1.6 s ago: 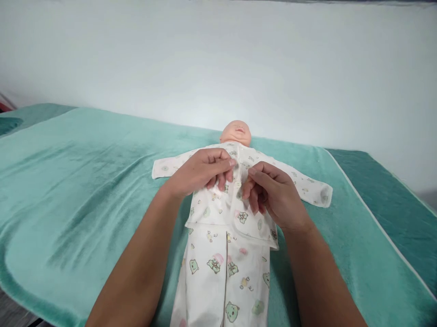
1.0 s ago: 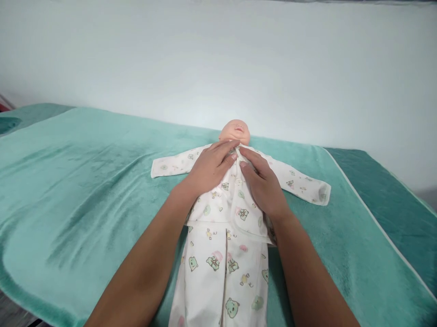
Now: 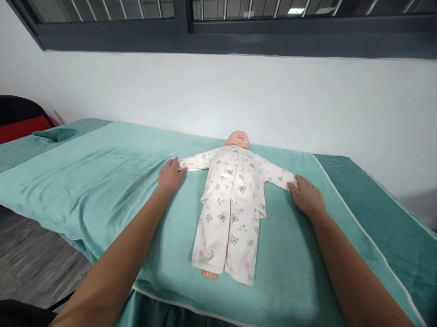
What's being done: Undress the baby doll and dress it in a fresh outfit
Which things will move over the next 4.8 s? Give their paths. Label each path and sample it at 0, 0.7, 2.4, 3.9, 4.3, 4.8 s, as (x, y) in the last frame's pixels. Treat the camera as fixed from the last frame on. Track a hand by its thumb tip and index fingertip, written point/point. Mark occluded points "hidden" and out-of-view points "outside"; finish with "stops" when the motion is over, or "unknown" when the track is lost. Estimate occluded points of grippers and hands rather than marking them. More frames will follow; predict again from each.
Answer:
left hand: (186, 168)/(180, 157) (181, 164)/(178, 158) (181, 161)/(174, 148) (169, 171)/(172, 167) (196, 243)/(201, 236) (211, 271)/(207, 266)
right hand: (290, 182)/(295, 175) (303, 184)/(308, 180) (303, 184)/(305, 174) (268, 192)/(264, 193) (264, 252)/(262, 243) (225, 271)/(217, 263)

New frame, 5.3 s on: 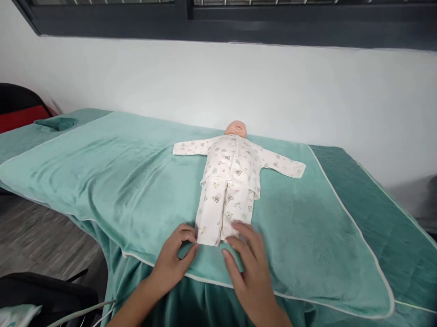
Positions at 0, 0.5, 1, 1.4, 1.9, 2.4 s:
left hand: (195, 243)/(195, 242) (203, 186)/(203, 180) (198, 184)/(199, 187) stops
right hand: (231, 248)/(226, 242) (255, 194)/(256, 198) (253, 215)/(253, 215) (239, 248)/(242, 254) (242, 254)/(241, 260) (235, 244)/(226, 238)

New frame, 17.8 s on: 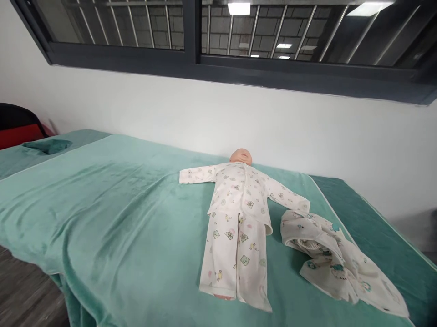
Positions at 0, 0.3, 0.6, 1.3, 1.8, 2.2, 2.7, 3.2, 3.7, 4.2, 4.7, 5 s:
right hand: (247, 292)/(224, 276) (259, 211)/(249, 220) (250, 167)/(248, 163) (246, 169)/(241, 162) (246, 168)/(244, 164) (246, 168)/(246, 166) (248, 169)/(249, 166) (251, 174)/(249, 168) (249, 179)/(246, 172) stops

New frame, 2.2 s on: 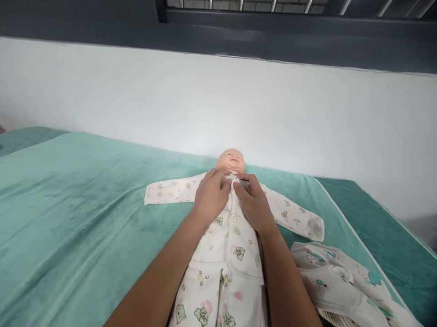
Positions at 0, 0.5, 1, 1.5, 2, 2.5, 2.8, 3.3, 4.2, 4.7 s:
left hand: (227, 179)/(235, 173) (226, 180)/(240, 177) (226, 191)/(237, 189) (226, 197)/(236, 190) (227, 198)/(236, 190) (227, 198)/(236, 190) (227, 197)/(236, 190) (226, 200)/(239, 194) stops
right hand: (237, 182)/(236, 177) (239, 183)/(240, 178) (243, 193)/(241, 182) (240, 202)/(236, 190) (239, 201)/(236, 192) (241, 200)/(238, 195) (243, 200)/(236, 196) (242, 200)/(241, 188) (245, 201)/(238, 199) (246, 203)/(238, 205)

